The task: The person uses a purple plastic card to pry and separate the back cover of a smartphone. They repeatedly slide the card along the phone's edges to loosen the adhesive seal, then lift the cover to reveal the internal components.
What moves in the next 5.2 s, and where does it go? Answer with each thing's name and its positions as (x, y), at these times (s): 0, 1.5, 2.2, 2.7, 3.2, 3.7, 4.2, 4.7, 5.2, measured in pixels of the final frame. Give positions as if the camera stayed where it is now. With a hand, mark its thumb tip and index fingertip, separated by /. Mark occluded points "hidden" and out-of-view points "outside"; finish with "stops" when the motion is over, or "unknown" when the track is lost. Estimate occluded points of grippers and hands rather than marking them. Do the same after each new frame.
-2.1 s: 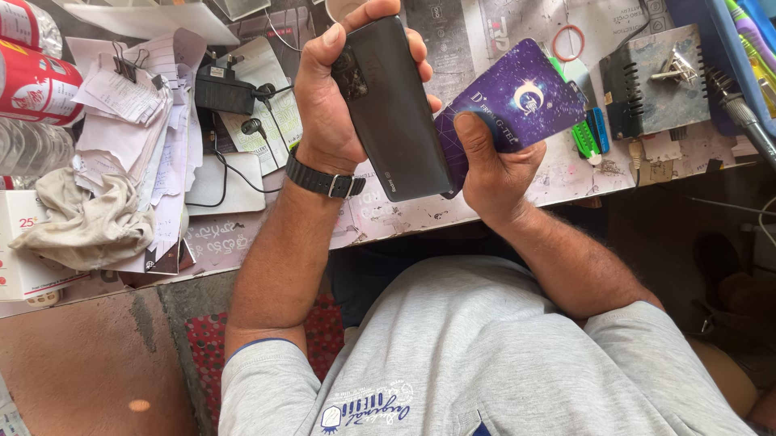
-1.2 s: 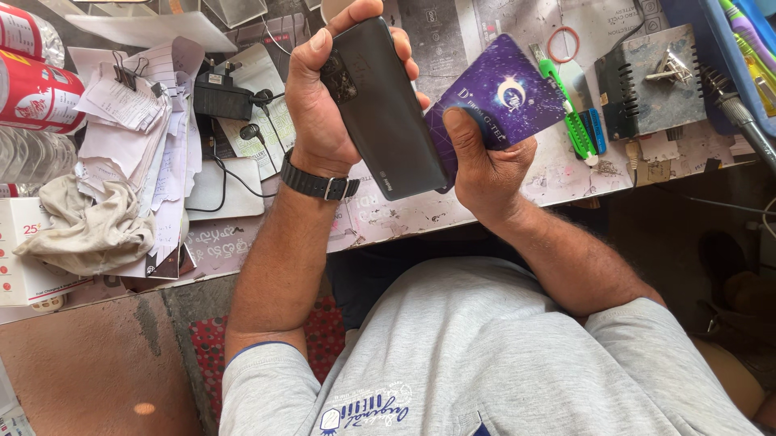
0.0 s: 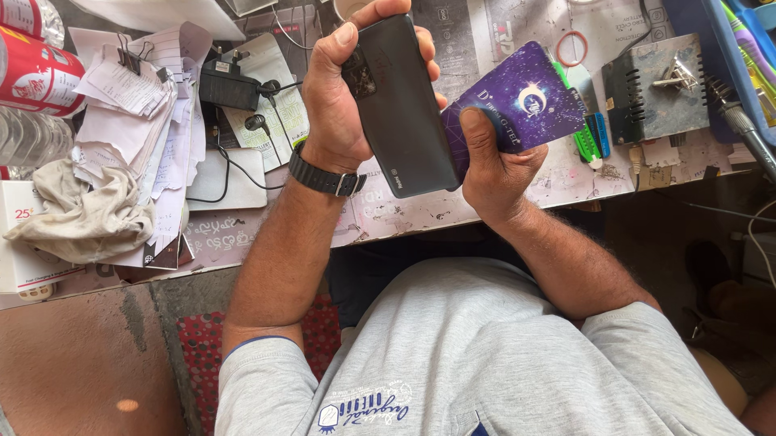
dark blue-grey smartphone: (400, 107) (403, 115) (407, 117) (409, 120) (411, 122) (416, 126) stops
purple plastic card: (509, 110) (512, 105) (515, 100) (516, 100) (517, 98) (520, 92) (525, 78) (524, 82) (522, 84)
left hand: (343, 35)/(401, 11) (354, 37)/(414, 20) (365, 39)/(424, 25) (368, 43)/(427, 28) (374, 45)/(432, 25) (382, 48)/(441, 31) stops
right hand: (472, 117)/(471, 118) (471, 112)/(471, 114) (474, 107)/(472, 111) (474, 108)/(475, 109) (477, 105)/(477, 107) (479, 97)/(477, 102) (480, 89)/(479, 95) (474, 93)/(480, 93) (475, 93)/(478, 94)

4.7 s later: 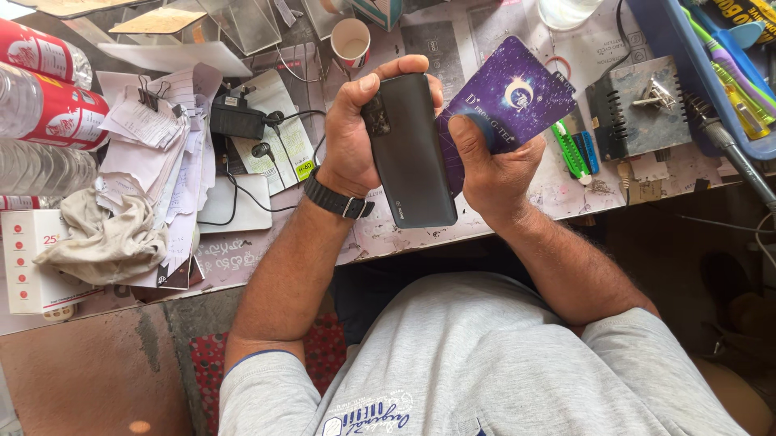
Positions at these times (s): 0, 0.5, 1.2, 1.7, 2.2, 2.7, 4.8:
dark blue-grey smartphone: (409, 150) (410, 151) (404, 158) (401, 159) (406, 151) (401, 154) (386, 134)
purple plastic card: (502, 109) (500, 111) (492, 112) (492, 109) (496, 104) (491, 106) (488, 136)
left hand: (368, 77)/(424, 63) (371, 81)/(424, 65) (373, 84)/(426, 70) (375, 86)/(429, 75) (370, 80)/(421, 62) (367, 83)/(419, 64) (291, 73)/(351, 73)
right hand: (457, 120)/(463, 119) (457, 120)/(461, 121) (450, 122)/(454, 124) (450, 124)/(451, 126) (453, 112)/(456, 118) (448, 116)/(452, 117) (459, 145)/(465, 143)

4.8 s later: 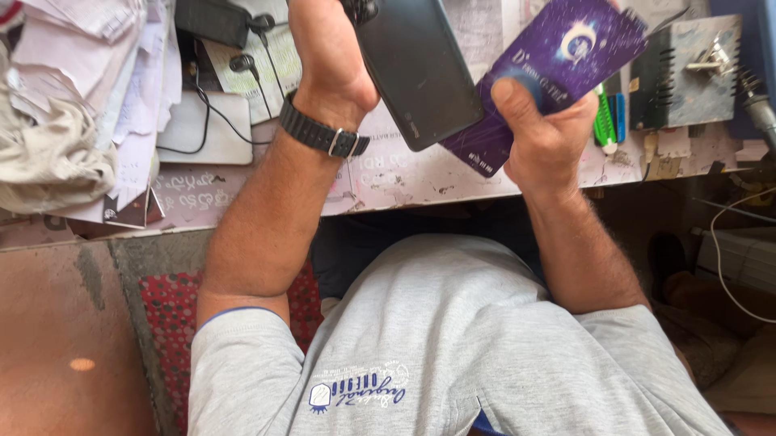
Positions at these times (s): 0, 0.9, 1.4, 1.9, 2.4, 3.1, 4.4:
dark blue-grey smartphone: (412, 61) (412, 49) (413, 48) (413, 50) (404, 43) (389, 31) (421, 33)
purple plastic card: (543, 79) (529, 86) (512, 95) (504, 97) (517, 76) (504, 73) (505, 86)
right hand: (505, 86)/(512, 85) (512, 89)/(510, 87) (503, 94)/(499, 84) (489, 96)/(489, 85) (481, 94)/(476, 89) (484, 78)/(473, 76) (488, 94)/(481, 71)

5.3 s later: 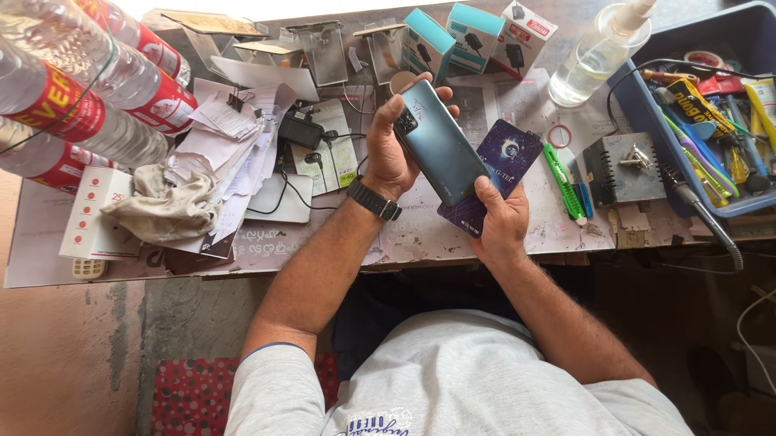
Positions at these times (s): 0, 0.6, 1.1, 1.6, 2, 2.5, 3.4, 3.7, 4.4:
purple plastic card: (492, 176) (492, 178) (487, 177) (477, 188) (483, 187) (487, 176) (517, 151) (518, 132) (519, 131)
left hand: (395, 98)/(429, 76) (414, 110)/(428, 76) (405, 107)/(424, 73) (376, 89)/(444, 97) (389, 88)/(440, 93) (388, 86)/(429, 76) (413, 88)/(460, 88) (425, 91)/(471, 97) (416, 86)/(466, 93)
right hand: (483, 179)/(486, 165) (480, 182)/(483, 165) (471, 186)/(477, 165) (492, 186)/(477, 177) (497, 180)/(490, 174) (502, 164)/(493, 159) (501, 152)/(508, 146) (500, 132)/(510, 126) (486, 145)/(491, 136)

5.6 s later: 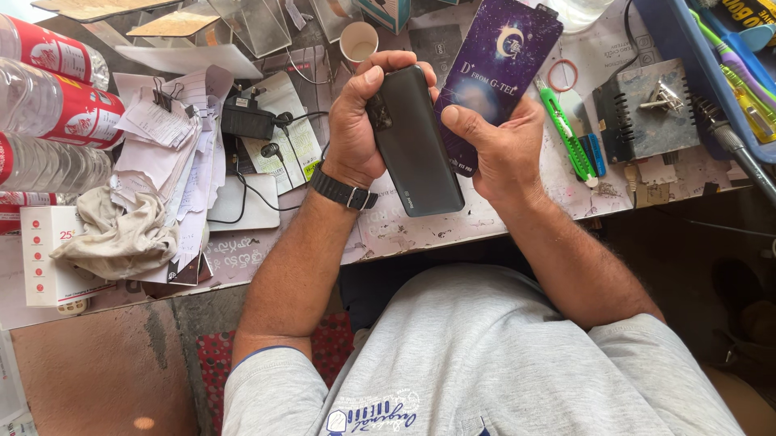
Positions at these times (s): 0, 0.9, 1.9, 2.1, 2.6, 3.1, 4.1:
purple plastic card: (493, 82) (503, 99) (493, 90) (496, 94) (483, 89) (492, 97) (492, 97)
left hand: (376, 73)/(408, 60) (391, 79)/(421, 66) (392, 79)/(416, 67) stops
right hand: (447, 112)/(458, 93) (449, 116)/(457, 114) (440, 113)/(452, 110) (443, 114)/(453, 112) (436, 118)/(445, 104) (442, 115)/(452, 111) (440, 113)/(450, 117)

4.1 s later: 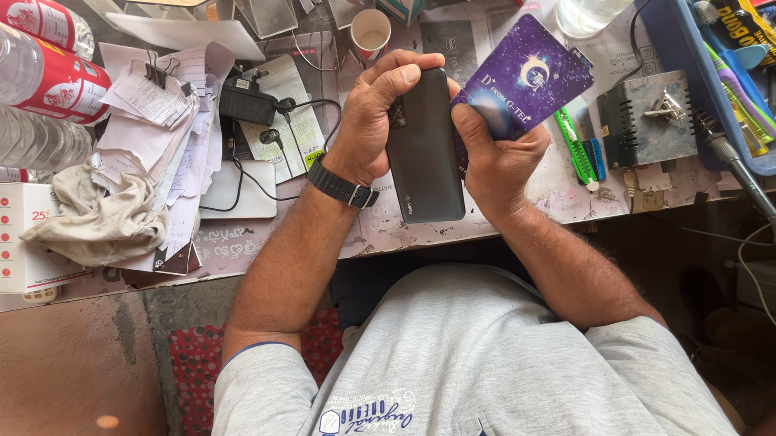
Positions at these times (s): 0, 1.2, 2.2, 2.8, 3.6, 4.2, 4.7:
purple plastic card: (514, 93) (512, 82) (512, 73) (509, 69) (508, 65) (507, 63) (507, 56)
right hand: (459, 106)/(469, 111) (455, 109)/(466, 101) (455, 92)/(466, 93) (454, 93)/(466, 90) (453, 88)/(464, 84) stops

